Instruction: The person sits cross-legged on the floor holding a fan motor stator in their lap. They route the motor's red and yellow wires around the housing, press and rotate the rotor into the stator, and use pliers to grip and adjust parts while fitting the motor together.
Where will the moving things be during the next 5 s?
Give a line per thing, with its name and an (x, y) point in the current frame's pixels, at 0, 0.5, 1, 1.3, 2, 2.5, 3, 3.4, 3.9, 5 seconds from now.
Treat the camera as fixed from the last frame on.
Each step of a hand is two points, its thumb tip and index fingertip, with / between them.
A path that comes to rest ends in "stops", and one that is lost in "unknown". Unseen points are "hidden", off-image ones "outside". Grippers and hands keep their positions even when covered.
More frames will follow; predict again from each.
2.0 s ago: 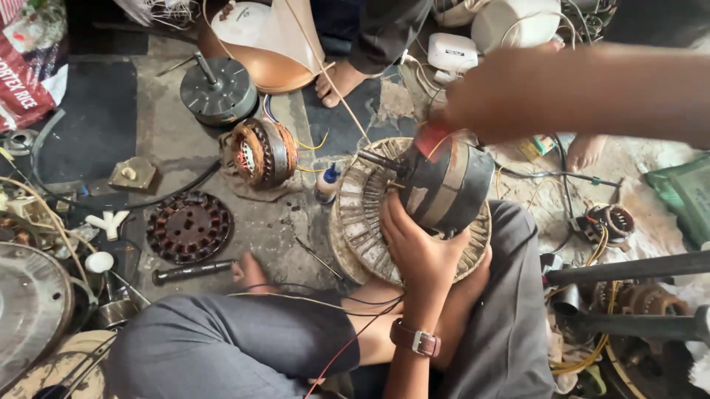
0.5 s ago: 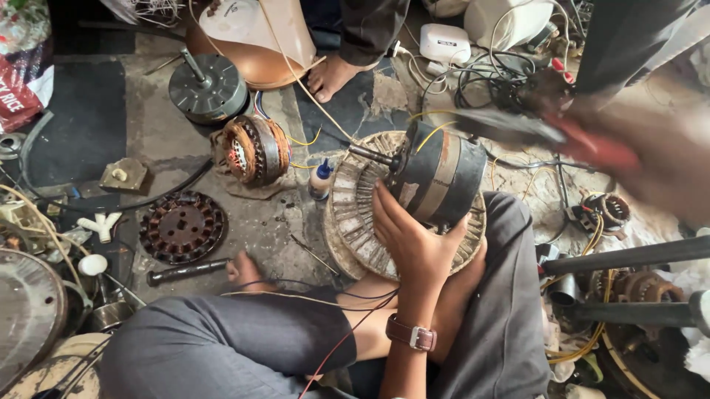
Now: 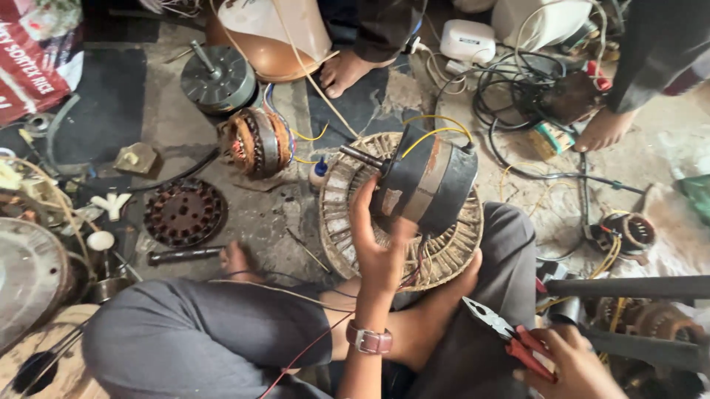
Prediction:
red-handled pliers: (517, 341) (497, 334) stops
left hand: (416, 220)/(373, 180) (377, 185)/(377, 186) (436, 238)/(369, 186) (453, 225)/(369, 178) (438, 231)/(376, 176) (255, 206)/(259, 201) (299, 216)/(293, 215) (386, 300)/(382, 304) (444, 235)/(363, 169) (448, 230)/(370, 183)
right hand: (529, 368)/(531, 329) (479, 267)/(488, 241) (453, 216)/(456, 220) (453, 216)/(448, 208) (467, 209)/(465, 209) (466, 239)/(465, 215) (452, 277)/(455, 264) (393, 312)/(390, 289) (460, 242)/(469, 227) (473, 213)/(456, 239)

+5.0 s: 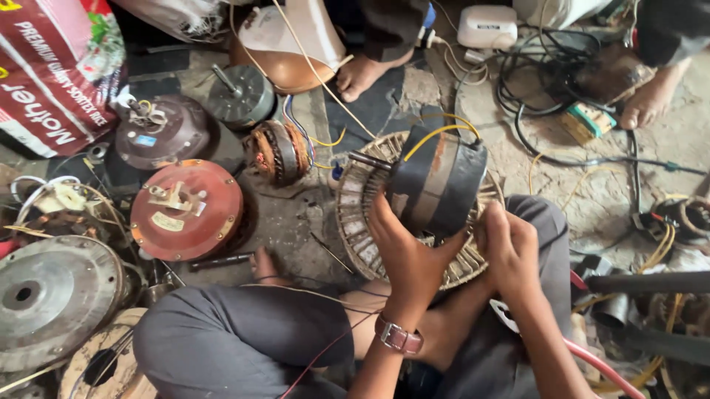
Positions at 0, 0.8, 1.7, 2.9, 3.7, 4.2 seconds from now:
red-handled pliers: (560, 346) (560, 346) (560, 346) (552, 277) (524, 303) (544, 261)
left hand: (466, 227)/(381, 185) (466, 226)/(384, 183) (463, 228)/(383, 181) (449, 223)/(379, 163) stops
right hand: (493, 207)/(478, 235) (488, 224)/(499, 203) (526, 280)/(532, 250) (558, 305)/(562, 249) (532, 355)/(491, 315) (546, 299)/(566, 240)

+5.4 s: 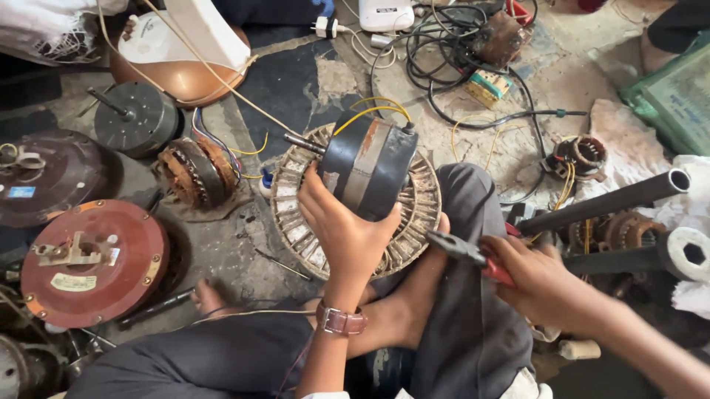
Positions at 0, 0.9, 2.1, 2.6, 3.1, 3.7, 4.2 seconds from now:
red-handled pliers: (486, 262) (481, 284) (486, 277) (458, 276) (446, 287) (516, 284) (514, 245)
left hand: (396, 202)/(312, 161) (409, 197)/(317, 171) (399, 213)/(310, 176) (394, 208)/(309, 174) stops
right hand: (494, 293)/(478, 247) (420, 202)/(431, 211) (487, 306)/(513, 258) (455, 310)/(464, 288) (469, 299)/(454, 281) (529, 315)/(524, 274) (501, 279)/(482, 248)

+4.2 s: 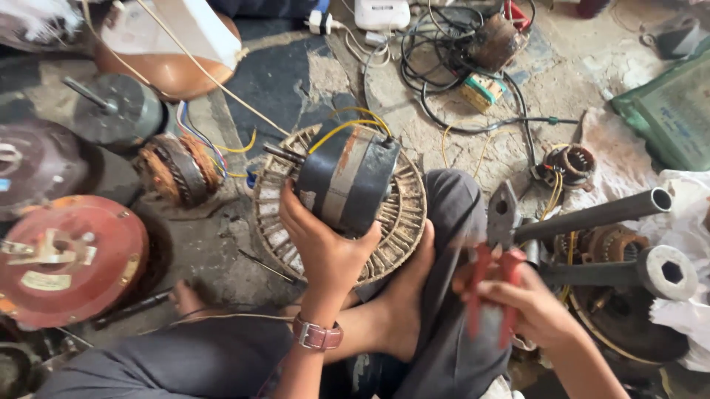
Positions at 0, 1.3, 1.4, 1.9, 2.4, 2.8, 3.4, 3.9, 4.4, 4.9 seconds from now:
red-handled pliers: (497, 257) (467, 230) (465, 232) (450, 292) (472, 301) (476, 237) (459, 281) (452, 269) (458, 243) (457, 239)
right hand: (483, 289)/(467, 256) (485, 240)/(481, 192) (476, 245)/(478, 203) (515, 324)/(463, 310) (477, 347)/(438, 283) (474, 263)/(483, 197) (479, 306)/(424, 286) (468, 292)/(440, 245) (473, 266)/(444, 207) (472, 259)/(441, 202)

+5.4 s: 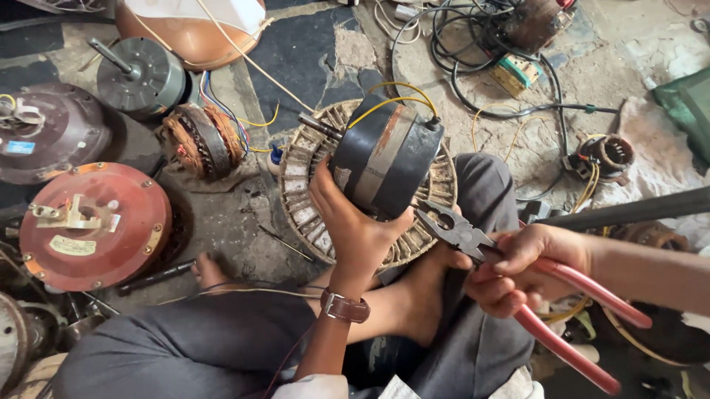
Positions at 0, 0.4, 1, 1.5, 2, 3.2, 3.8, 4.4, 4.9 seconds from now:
black fan motor with yellow wires: (386, 155) (385, 155) (381, 155) (391, 143) (401, 127) (415, 124) (413, 118) stops
red-handled pliers: (497, 259) (487, 286) (501, 295) (472, 212) (477, 153) (492, 110) (494, 101) (508, 96) (506, 96)
left hand: (411, 204)/(326, 156) (411, 204)/(327, 157) (405, 196)/(324, 153) (404, 195)/(334, 109) (394, 164)/(396, 58) (415, 116)/(399, 57) stops
right hand: (504, 266)/(469, 268) (495, 308)/(459, 269) (495, 344)/(462, 328) (481, 225)/(504, 179) (509, 141)/(512, 107) (511, 117)/(545, 60) (503, 112)/(549, 46) (526, 98)/(569, 32) (547, 95)/(567, 40)

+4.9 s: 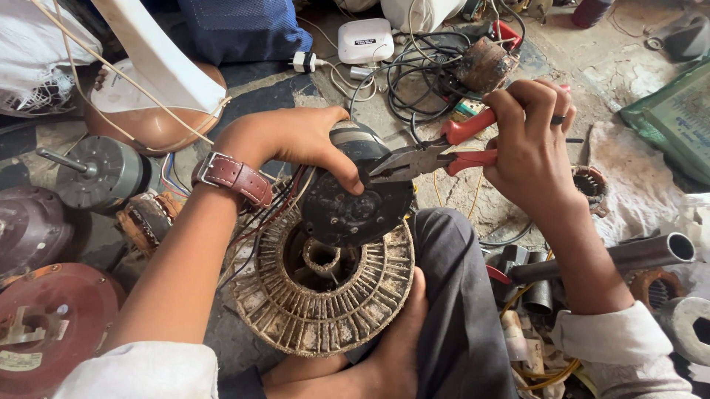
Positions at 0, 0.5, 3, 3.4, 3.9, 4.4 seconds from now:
black fan motor with yellow wires: (357, 186) (362, 186) (338, 238) stops
red-handled pliers: (448, 153) (449, 173) (421, 347) (425, 361) (430, 363) (429, 368)
left hand: (350, 190)/(341, 132) (366, 187)/(337, 125) (356, 242)/(278, 184) (353, 244)/(285, 183) (348, 244)/(281, 179) (353, 242)/(284, 175)
right hand: (490, 146)/(493, 98) (445, 183)/(491, 154) (424, 384)/(374, 355) (443, 389)/(389, 362) (434, 385)/(393, 360) (430, 375)/(393, 358)

